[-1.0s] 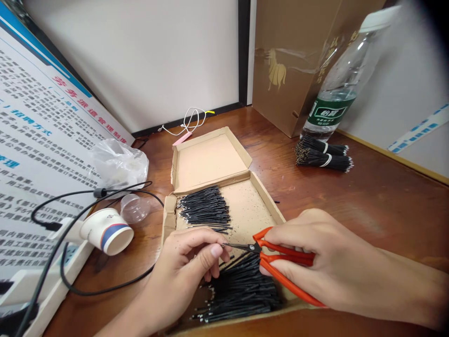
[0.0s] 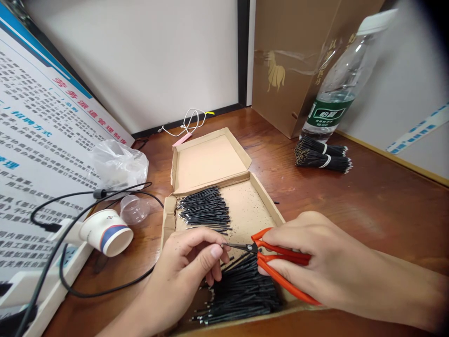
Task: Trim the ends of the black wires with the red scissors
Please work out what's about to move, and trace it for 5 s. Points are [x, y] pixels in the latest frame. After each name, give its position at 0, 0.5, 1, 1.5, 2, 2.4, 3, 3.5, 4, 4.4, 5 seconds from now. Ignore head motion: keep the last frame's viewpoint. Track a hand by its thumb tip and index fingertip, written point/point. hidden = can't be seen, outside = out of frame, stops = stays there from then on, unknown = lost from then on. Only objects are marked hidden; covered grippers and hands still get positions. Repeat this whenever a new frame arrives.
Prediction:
left hand: [225, 244]/[228, 259] [227, 245]/[226, 256] [226, 245]/[225, 255] [226, 244]/[223, 253] [228, 245]/[222, 256] [229, 245]/[222, 254] [230, 249]/[223, 256] [229, 247]/[222, 254] stops

